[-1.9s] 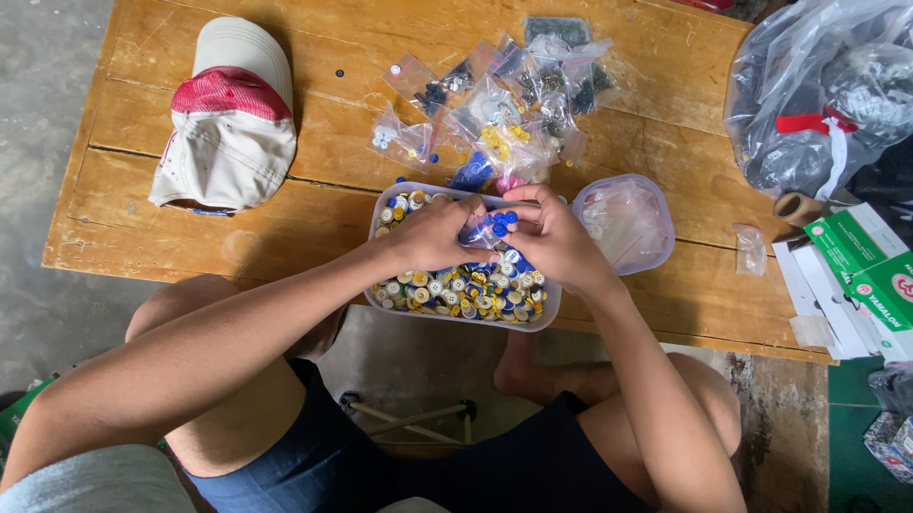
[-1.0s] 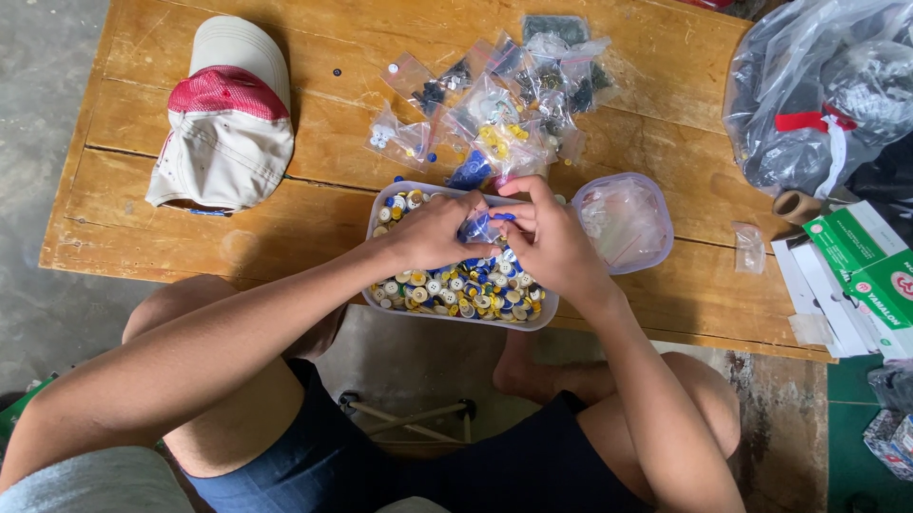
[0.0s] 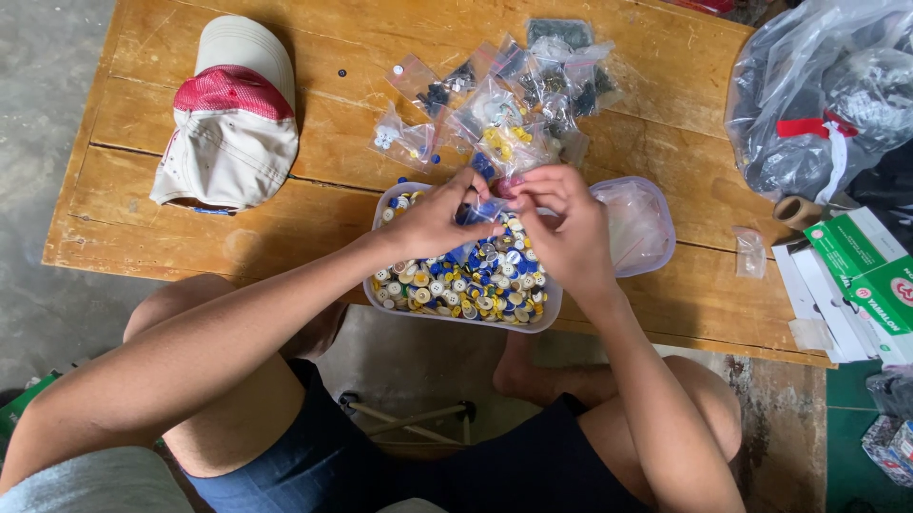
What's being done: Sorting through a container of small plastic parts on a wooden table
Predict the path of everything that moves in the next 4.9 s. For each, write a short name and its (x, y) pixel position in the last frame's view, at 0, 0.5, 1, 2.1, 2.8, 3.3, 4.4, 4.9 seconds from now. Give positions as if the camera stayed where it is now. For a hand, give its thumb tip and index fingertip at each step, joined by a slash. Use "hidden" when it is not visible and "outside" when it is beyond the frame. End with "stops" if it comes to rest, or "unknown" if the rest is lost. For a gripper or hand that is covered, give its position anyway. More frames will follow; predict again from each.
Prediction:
small clear zip bag of blue buttons: (481, 211) (457, 154) (465, 176) (462, 242) (465, 198) (462, 189) (471, 206) (471, 212)
bunch of blue buttons: hidden hidden hidden hidden hidden (489, 218) (504, 201) hidden
left hand: (500, 229)/(488, 199) (465, 141)/(467, 161) (485, 188)/(477, 185) (457, 256)/(473, 233) (475, 219)/(481, 207) (483, 208)/(488, 200) (498, 230)/(499, 210) (497, 243)/(496, 219)
right hand: (522, 201)/(528, 174) (472, 270)/(467, 249) (475, 265)/(473, 254) (477, 261)/(476, 252) (479, 231)/(481, 218) (491, 220)/(490, 206) (508, 204)/(509, 190) (500, 220)/(486, 209)

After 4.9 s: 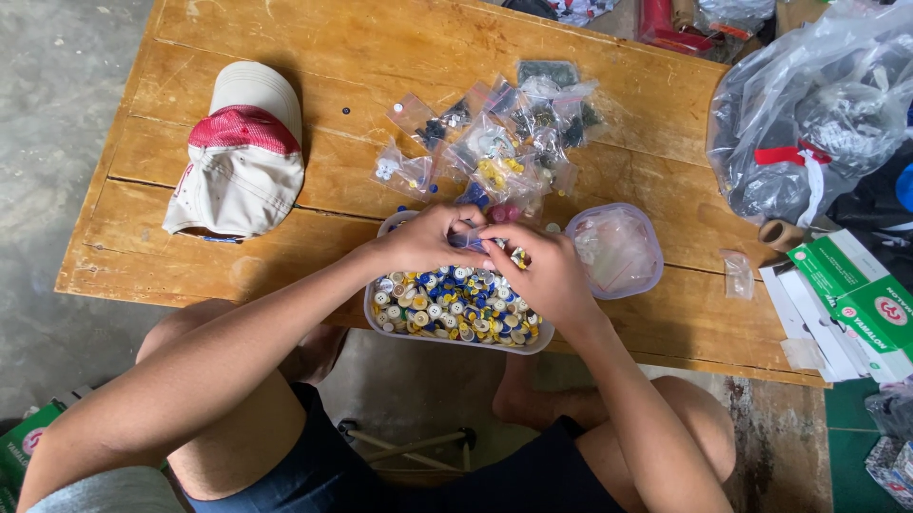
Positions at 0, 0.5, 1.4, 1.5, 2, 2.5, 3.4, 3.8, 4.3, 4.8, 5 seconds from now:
small clear zip bag of blue buttons: (466, 237) (470, 236) (465, 207) (465, 204) (457, 195) (458, 217) (461, 264) (463, 254) (464, 269) (469, 274) (474, 268)
left hand: (491, 265)/(490, 243) (490, 260)/(489, 245) (473, 229)/(472, 224) (472, 223)/(474, 220) (466, 209)/(462, 224) (480, 249)/(467, 215) (450, 276)/(458, 263) (448, 266)/(464, 247) (457, 279)/(470, 259) stops
right hand: (493, 244)/(480, 233) (491, 249)/(475, 241) (477, 276)/(481, 260) (474, 278)/(468, 258) (494, 249)/(486, 231) (485, 288)/(477, 270) (495, 268)/(493, 263) (487, 286)/(487, 276) (493, 275)/(490, 269) (487, 287)/(485, 280) (491, 288)/(488, 282)

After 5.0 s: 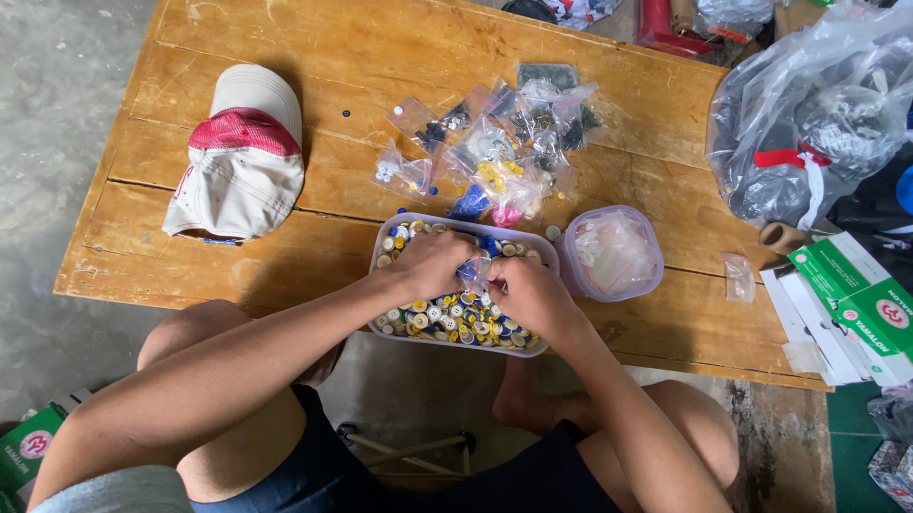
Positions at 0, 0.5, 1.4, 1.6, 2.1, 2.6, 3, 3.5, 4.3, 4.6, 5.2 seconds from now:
small clear zip bag of blue buttons: (474, 271) (472, 259) (467, 229) (463, 225) (459, 216) stops
left hand: (460, 286)/(475, 265) (460, 270)/(479, 247) (479, 242)/(485, 238) (479, 241)/(481, 236) (483, 228)/(479, 232) (484, 230)/(483, 231) (488, 221)/(481, 230) (491, 224)/(490, 225) (488, 227)/(494, 221) (486, 221)/(492, 216) (497, 227)/(492, 217)
right hand: (491, 291)/(488, 285) (492, 277)/(487, 274) (493, 257)/(487, 246) (496, 255)/(486, 242) (499, 241)/(491, 226) (499, 240)/(495, 226) (502, 237)/(494, 220) (508, 228)/(502, 214) (504, 241)/(500, 228) (507, 245)/(513, 212) (498, 234)/(498, 225)

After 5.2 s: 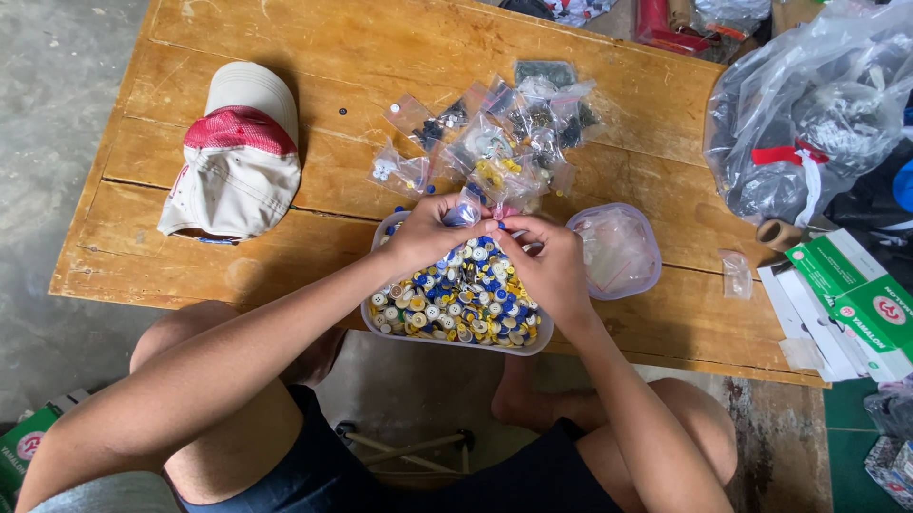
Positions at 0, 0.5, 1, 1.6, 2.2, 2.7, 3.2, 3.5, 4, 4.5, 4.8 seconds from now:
small clear zip bag of blue buttons: (464, 212) (472, 237) (472, 231) (454, 211) (472, 232) (474, 242) (461, 221) (460, 266) (466, 221) (463, 234) (460, 268)
left hand: (497, 226)/(492, 216) (496, 259)/(487, 240) (500, 254)/(486, 235) (478, 202)/(475, 217) (492, 247)/(483, 227) (497, 262)/(494, 229) (482, 216)/(475, 216) (470, 286)/(474, 265) (477, 222)/(475, 216) (478, 246)/(476, 227) (465, 282)/(469, 270)
right hand: (498, 233)/(498, 224) (494, 239)/(489, 226) (500, 233)/(484, 215) (493, 275)/(490, 256) (500, 241)/(496, 236) (503, 235)/(489, 227) (490, 285)/(486, 272) (485, 312)/(479, 314) (455, 305)/(441, 301) (504, 283)/(505, 286) (507, 307)/(508, 302)

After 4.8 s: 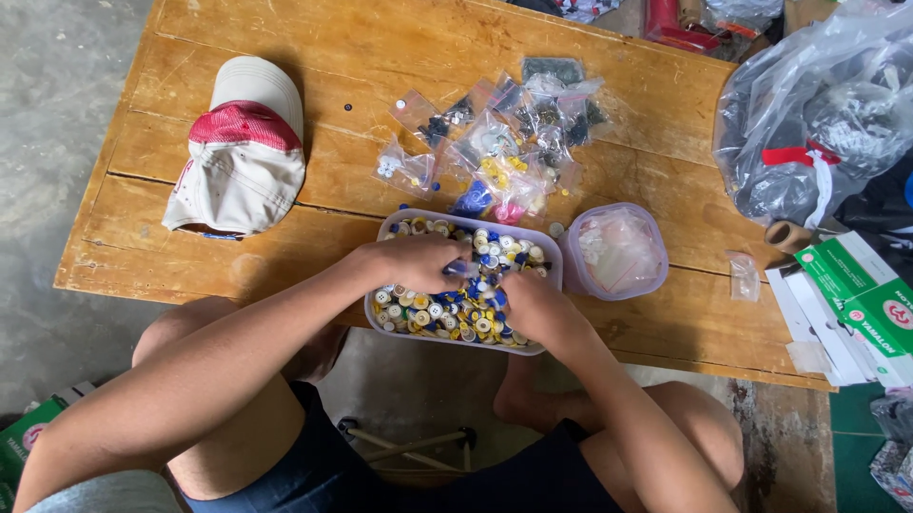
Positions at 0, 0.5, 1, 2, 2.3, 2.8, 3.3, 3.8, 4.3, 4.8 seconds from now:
small clear zip bag of blue buttons: (459, 266) (456, 268) (456, 251) (458, 243) (448, 258) (453, 263) (456, 250) (452, 249) (455, 237) (459, 228)
left hand: (464, 280)/(468, 268) (454, 284)/(463, 268) (458, 267)/(464, 245) (466, 261)/(476, 239) (450, 268)/(471, 248) (447, 276)/(463, 263) (454, 261)/(464, 251) (450, 259)/(460, 249) (466, 249)/(475, 236) (469, 242)/(481, 237)
right hand: (508, 305)/(508, 300) (482, 287)/(470, 274) (482, 274)/(470, 264) (476, 263)/(470, 257) (479, 280)/(476, 273) (487, 269)/(476, 272) (482, 272)/(470, 271) (464, 285)/(459, 271) (474, 266)/(469, 254) (480, 258)/(475, 243)

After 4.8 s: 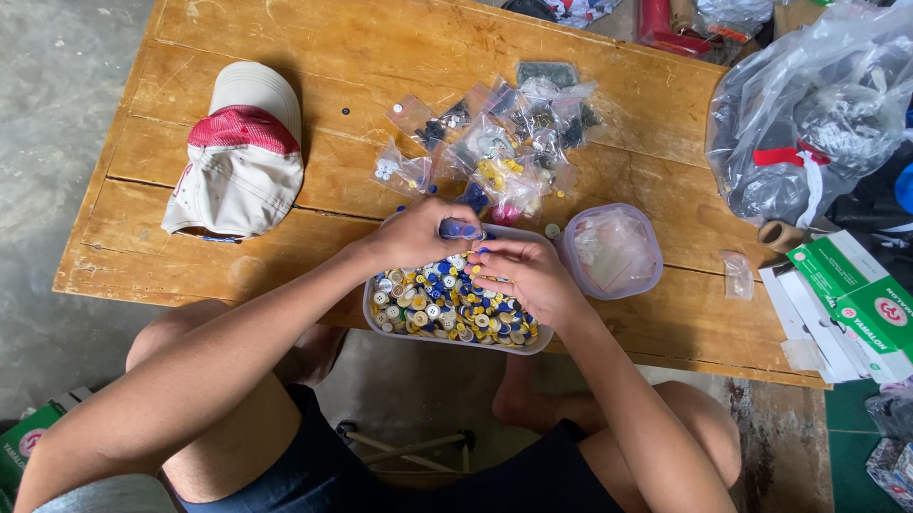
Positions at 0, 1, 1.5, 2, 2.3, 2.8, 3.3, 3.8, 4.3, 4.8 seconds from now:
small clear zip bag of blue buttons: (459, 229) (457, 238) (460, 241) (463, 247) (463, 249) (467, 228) (459, 207) (450, 250) stops
bunch of blue buttons: (482, 252) (485, 247) (497, 237) hidden hidden hidden hidden hidden hidden hidden
left hand: (469, 243)/(481, 238) (467, 259)/(477, 238) (473, 263)/(475, 230) (480, 274)/(478, 238) (481, 278)/(479, 241) (489, 235)/(482, 235) (474, 215)/(472, 213) (455, 262)/(456, 249) (456, 265)/(469, 250) (460, 267)/(462, 256)
right hand: (480, 259)/(474, 244) (486, 259)/(477, 232) (501, 247)/(488, 225) (495, 246)/(474, 232) (487, 249)/(478, 236) (500, 237)/(488, 223) (503, 263)/(503, 244) (493, 273)/(494, 253) (473, 281)/(481, 265) (469, 274)/(467, 264)

